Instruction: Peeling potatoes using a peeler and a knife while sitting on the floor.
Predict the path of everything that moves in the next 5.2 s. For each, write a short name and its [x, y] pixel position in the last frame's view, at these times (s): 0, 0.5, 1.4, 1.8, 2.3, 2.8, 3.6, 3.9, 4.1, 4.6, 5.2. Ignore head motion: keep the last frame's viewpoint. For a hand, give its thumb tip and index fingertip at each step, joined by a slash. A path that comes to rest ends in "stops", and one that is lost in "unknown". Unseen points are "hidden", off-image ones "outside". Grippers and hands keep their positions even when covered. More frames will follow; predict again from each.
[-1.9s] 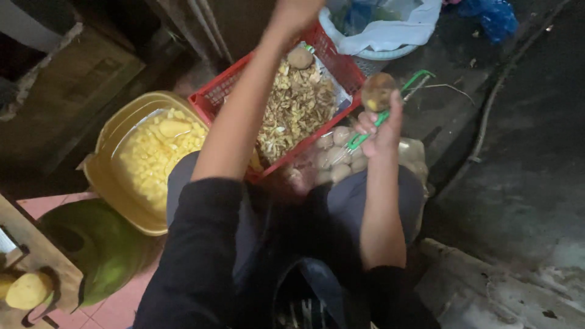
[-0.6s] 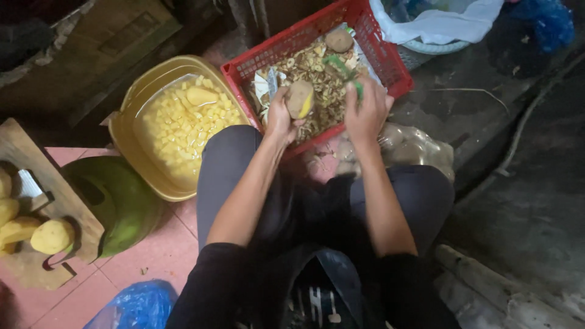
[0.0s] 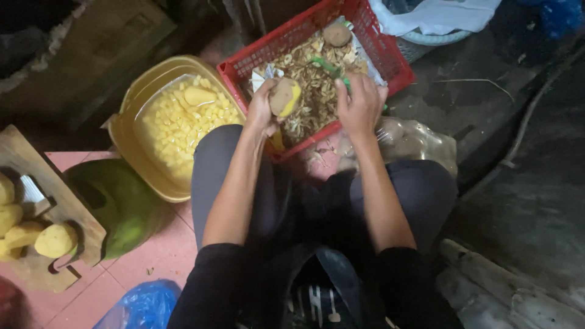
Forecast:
potato being peeled: [284, 97] [290, 99] [317, 91] [336, 79] [349, 77] [378, 66] [285, 87] [282, 89] [280, 87] [277, 87] [274, 88]
green peeler: [336, 75] [329, 84] [334, 91] [348, 89] [359, 87] [386, 81] [333, 68] [299, 93] [300, 98] [294, 96] [291, 97]
small shiny wrapper: hidden hidden hidden [33, 64] [58, 28] [165, 18] outside stops
left hand: [275, 78]/[289, 82] [276, 77]/[291, 83] [306, 73]/[310, 86] [65, 55]/[40, 74] [76, 39]/[68, 38] unknown
right hand: [332, 85]/[339, 82] [330, 89]/[336, 85] [329, 90]/[327, 92] [358, 72]/[333, 74] [371, 70]/[348, 69] [405, 66]/[373, 64] [336, 80]/[335, 74] [299, 99]/[305, 87] [299, 97]/[302, 87] [292, 101]/[295, 89] [289, 99]/[292, 89]

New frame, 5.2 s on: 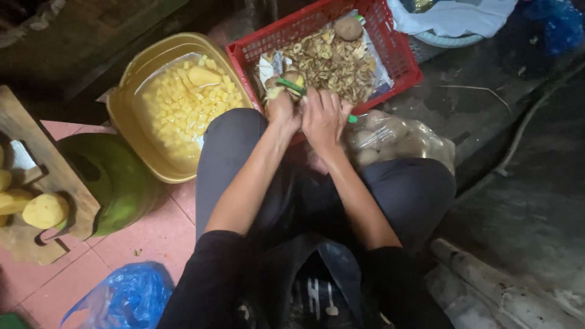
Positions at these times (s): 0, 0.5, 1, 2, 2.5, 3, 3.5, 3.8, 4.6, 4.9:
potato being peeled: [291, 84] [292, 85] [293, 65] [289, 74] [298, 83] [301, 85] [304, 83] [301, 75] [294, 77] [294, 79]
green peeler: [311, 95] [324, 85] [344, 73] [315, 91] [348, 81] [329, 80] [344, 79] [342, 78] [318, 83] [310, 94]
left hand: [275, 75]/[291, 79] [283, 73]/[297, 74] [294, 50]/[281, 52] [273, 61]/[288, 65] [285, 63]/[300, 72] [288, 68]/[306, 72] [291, 68]/[299, 74] [289, 59]/[300, 63] [273, 59]/[293, 59] [277, 64]/[295, 67]
right hand: [308, 96]/[312, 87] [321, 89]/[325, 83] [339, 83]/[348, 76] [314, 95]/[318, 84] [338, 82]/[343, 74] [327, 85]/[330, 77] [340, 82]/[345, 73] [340, 84]/[347, 76] [321, 91]/[327, 82] [306, 98]/[311, 89]

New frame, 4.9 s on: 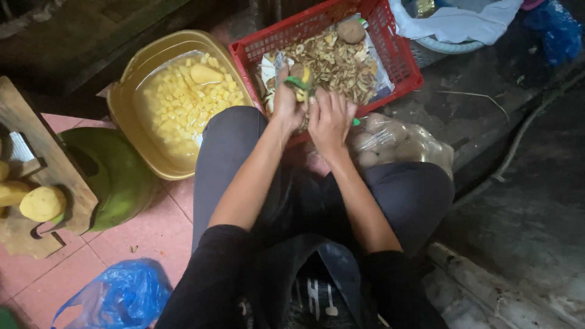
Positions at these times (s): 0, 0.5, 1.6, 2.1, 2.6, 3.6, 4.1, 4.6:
potato being peeled: [300, 80] [302, 80] [294, 77] [309, 81] [323, 86] [311, 78] [292, 76] [298, 77]
green peeler: [316, 95] [341, 77] [319, 94] [341, 79] [343, 79] [363, 75] [314, 93] [344, 77]
left hand: [283, 64]/[302, 68] [287, 62]/[310, 70] [277, 62]/[296, 69] [293, 68]/[306, 70] [302, 69]/[309, 71] [295, 64]/[304, 67] [275, 62]/[293, 66] [282, 61]/[301, 65]
right hand: [313, 99]/[318, 90] [338, 87]/[344, 78] [317, 98]/[321, 89] [337, 87]/[340, 78] [342, 86]/[345, 76] [342, 81]/[367, 69] [313, 97]/[318, 90] [340, 84]/[345, 78]

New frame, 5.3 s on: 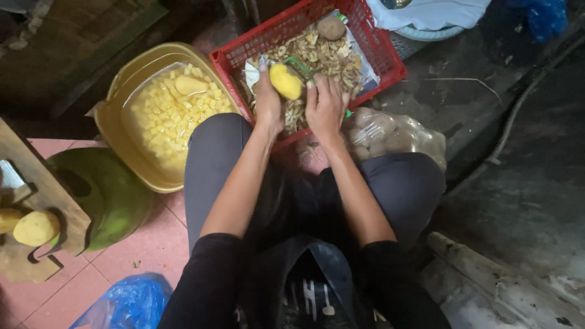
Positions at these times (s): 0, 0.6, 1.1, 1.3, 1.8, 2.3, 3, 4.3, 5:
potato being peeled: [286, 81] [294, 86] [290, 84] [290, 80] [287, 84] [302, 84] [294, 79] [294, 80] [287, 77]
green peeler: [313, 80] [337, 74] [323, 82] [310, 93] [334, 79] [331, 80] [323, 82] [312, 92] [301, 100]
left hand: [263, 69]/[284, 71] [273, 67]/[297, 75] [272, 65]/[296, 75] [271, 68]/[293, 72] [267, 72]/[281, 72] [280, 72]/[289, 73] [273, 65]/[285, 77] [272, 71]/[283, 75] [271, 75]/[278, 75]
right hand: [311, 84]/[316, 76] [330, 80]/[334, 74] [322, 85]/[327, 79] [306, 95]/[311, 87] [327, 82]/[331, 77] [328, 82]/[331, 76] [324, 86]/[329, 79] [310, 94]/[313, 88] [293, 100]/[299, 97]

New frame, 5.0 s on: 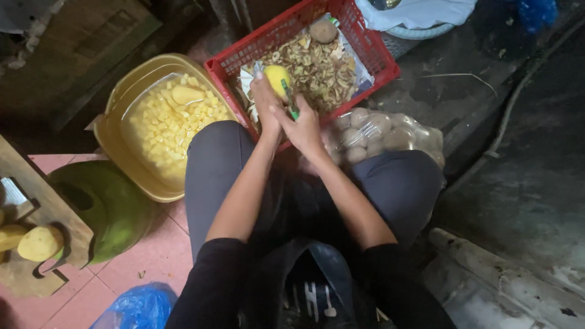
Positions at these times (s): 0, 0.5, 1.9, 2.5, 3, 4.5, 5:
potato being peeled: [277, 80] [273, 78] [265, 80] [279, 87] [285, 91] [270, 81] [264, 82]
green peeler: [292, 102] [329, 81] [292, 101] [317, 79] [306, 84] [317, 82] [291, 101]
left hand: [261, 79]/[268, 79] [253, 65]/[280, 71] [247, 70]/[266, 74] [263, 71]/[283, 78] [271, 74]/[288, 80] [246, 65]/[272, 68] [246, 74]/[266, 75]
right hand: [283, 102]/[289, 99] [324, 83]/[332, 73] [289, 103]/[292, 94] [316, 84]/[321, 76] [304, 88]/[308, 80] [315, 86]/[319, 79] [289, 105]/[291, 98]

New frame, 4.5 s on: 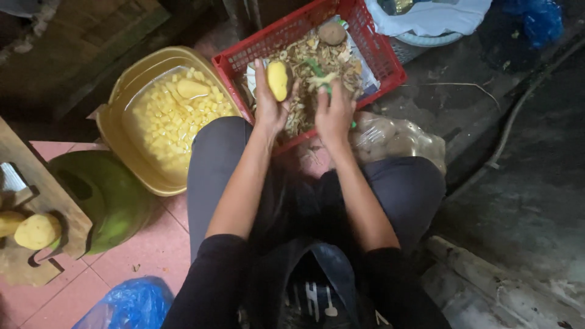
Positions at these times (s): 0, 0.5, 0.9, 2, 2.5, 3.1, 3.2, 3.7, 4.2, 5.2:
potato being peeled: [279, 80] [272, 81] [285, 90] [291, 86] [282, 91] [287, 91] [288, 93] [283, 84] [283, 80] [296, 101]
green peeler: [325, 84] [299, 101] [311, 86] [315, 88] [313, 89] [310, 87] [327, 86] [309, 89] [316, 87] [339, 82]
left hand: [256, 63]/[281, 68] [254, 72]/[274, 74] [273, 70]/[292, 79] [273, 70]/[292, 77] [259, 69]/[289, 77] [272, 77]/[288, 81] [270, 76]/[287, 80] [266, 71]/[274, 74] [265, 76]/[272, 74] [293, 76]/[302, 90]
right hand: [323, 88]/[328, 82] [296, 106]/[299, 99] [311, 91]/[314, 82] [314, 89]/[319, 81] [313, 92]/[318, 85] [310, 92]/[314, 86] [320, 87]/[324, 82] [315, 88]/[320, 80] [316, 90]/[321, 83] [324, 86]/[327, 80]

